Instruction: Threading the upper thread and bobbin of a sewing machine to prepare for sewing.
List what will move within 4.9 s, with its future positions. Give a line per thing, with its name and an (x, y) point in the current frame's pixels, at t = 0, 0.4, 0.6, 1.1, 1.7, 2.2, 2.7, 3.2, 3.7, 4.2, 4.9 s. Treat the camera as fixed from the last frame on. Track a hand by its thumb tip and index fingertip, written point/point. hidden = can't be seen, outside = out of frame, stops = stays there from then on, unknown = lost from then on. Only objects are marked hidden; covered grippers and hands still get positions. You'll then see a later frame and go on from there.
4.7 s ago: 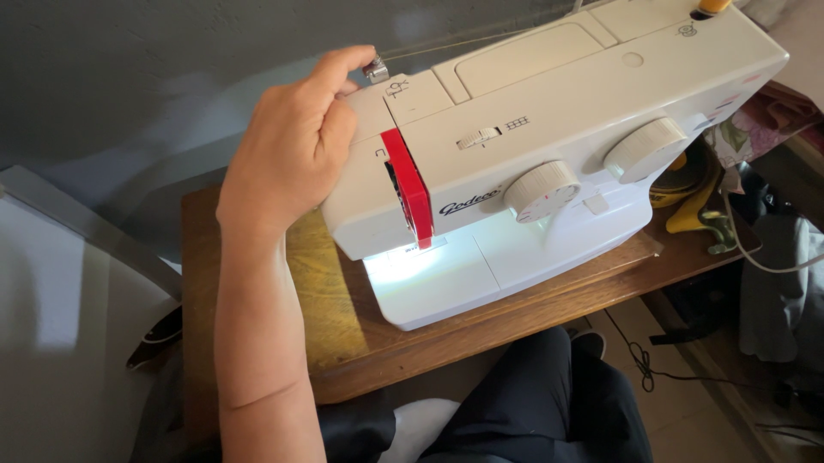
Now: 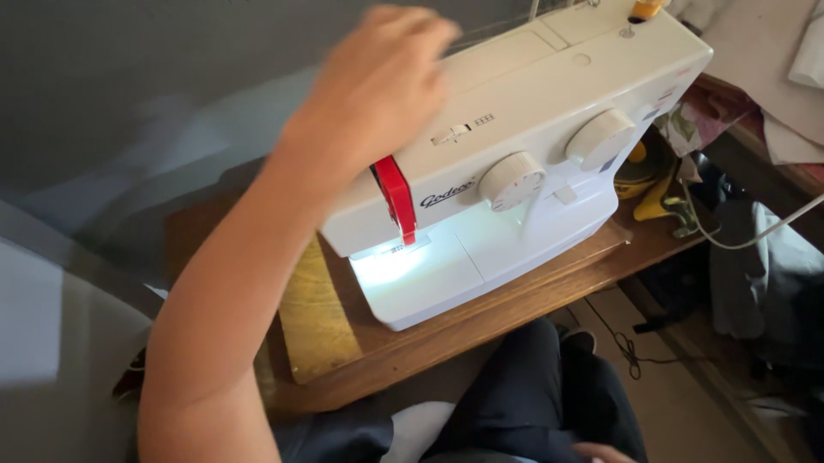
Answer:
thread snips on a cord: hidden hidden (706, 308) (658, 61) (613, 42) hidden hidden hidden hidden hidden hidden
yellow sewing thread: (474, 36) hidden hidden hidden (541, 11) (333, 15) (337, 57) (264, 0) (336, 10) (337, 91) (348, 62)
left hand: (422, 70)/(429, 38) (453, 54)/(481, 28) (469, 32)/(492, 38) (511, 31)/(517, 57) (520, 34)/(506, 53) outside/(325, 4) (319, 46)/(333, 53) (237, 15)/(255, 14) (304, 7)/(320, 26) (308, 101)/(305, 95) (272, 46)/(277, 45)

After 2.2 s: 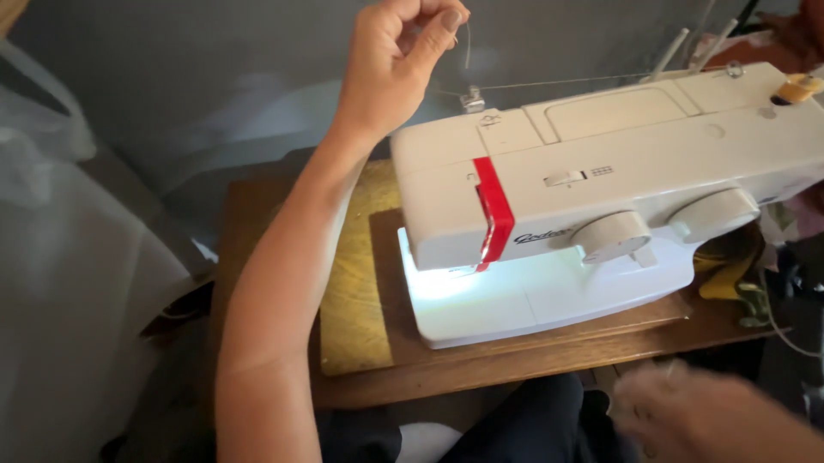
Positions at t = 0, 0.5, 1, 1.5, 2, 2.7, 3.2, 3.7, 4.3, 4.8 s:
yellow sewing thread: (467, 39) (451, 74) (406, 13) (474, 35) (441, 105) (460, 81) (428, 61) (444, 44) (432, 73) (453, 80)
left hand: (455, 12)/(461, 26) (435, 60)/(443, 68) (381, 21)/(396, 23) (456, 30)/(462, 48) (411, 109)/(410, 102) (399, 54)/(402, 53) outside outside/(342, 3) outside/(355, 20) (423, 32)/(422, 27)
right hand: (646, 442)/(618, 411) (503, 97)/(495, 121) (511, 99)/(510, 112) (513, 94)/(511, 106) (515, 89)/(501, 87) (540, 75)/(529, 84) (442, 92)/(442, 90) (494, 60)/(484, 50) (504, 52)/(502, 53) (499, 74)/(504, 84)

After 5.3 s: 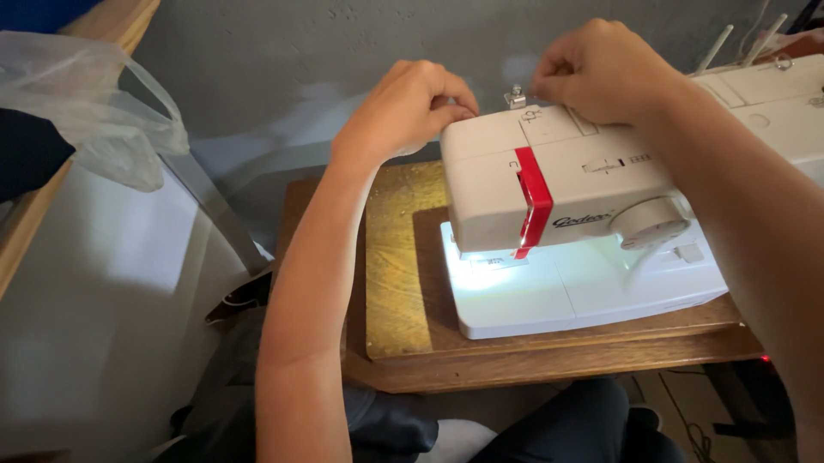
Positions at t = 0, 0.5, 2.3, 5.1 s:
yellow sewing thread: (496, 103) (512, 95) (524, 241) hidden
left hand: (459, 109)/(475, 124) (494, 91)/(490, 105) (521, 256)/(521, 259) (556, 357)/(560, 351)

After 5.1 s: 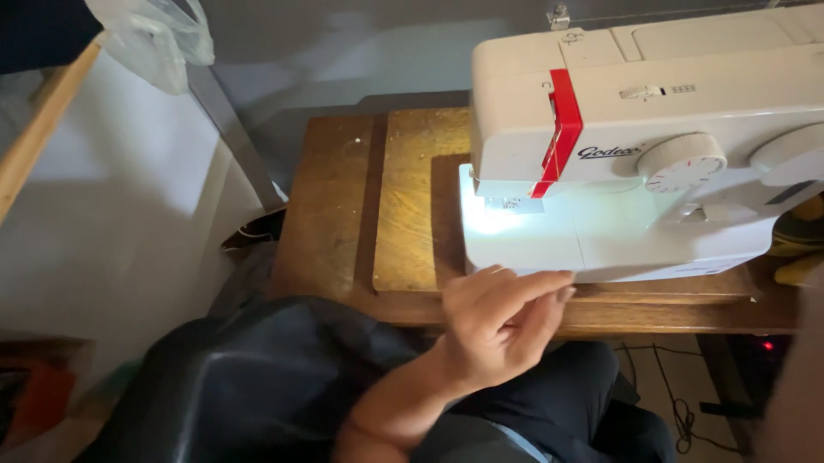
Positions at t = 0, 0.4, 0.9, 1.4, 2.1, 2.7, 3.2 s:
white sewing machine extension table: (521, 247) (521, 247) (501, 249) (449, 199) (433, 200) stops
white hinged bobbin cover: hidden hidden hidden (513, 223) (512, 243) (551, 270) (551, 270)
left hand: (563, 285)/(568, 279) (524, 306)/(519, 287) (470, 242)/(452, 236) (461, 155)/(448, 146) (513, 271)/(481, 232) (518, 246)/(504, 224) (514, 224)/(506, 227)
right hand: outside/(803, 226) (597, 290)/(599, 286) (541, 275)/(553, 250) (425, 273)/(424, 235) (518, 395)/(517, 378) (535, 407)/(532, 398) (539, 409)/(536, 398)

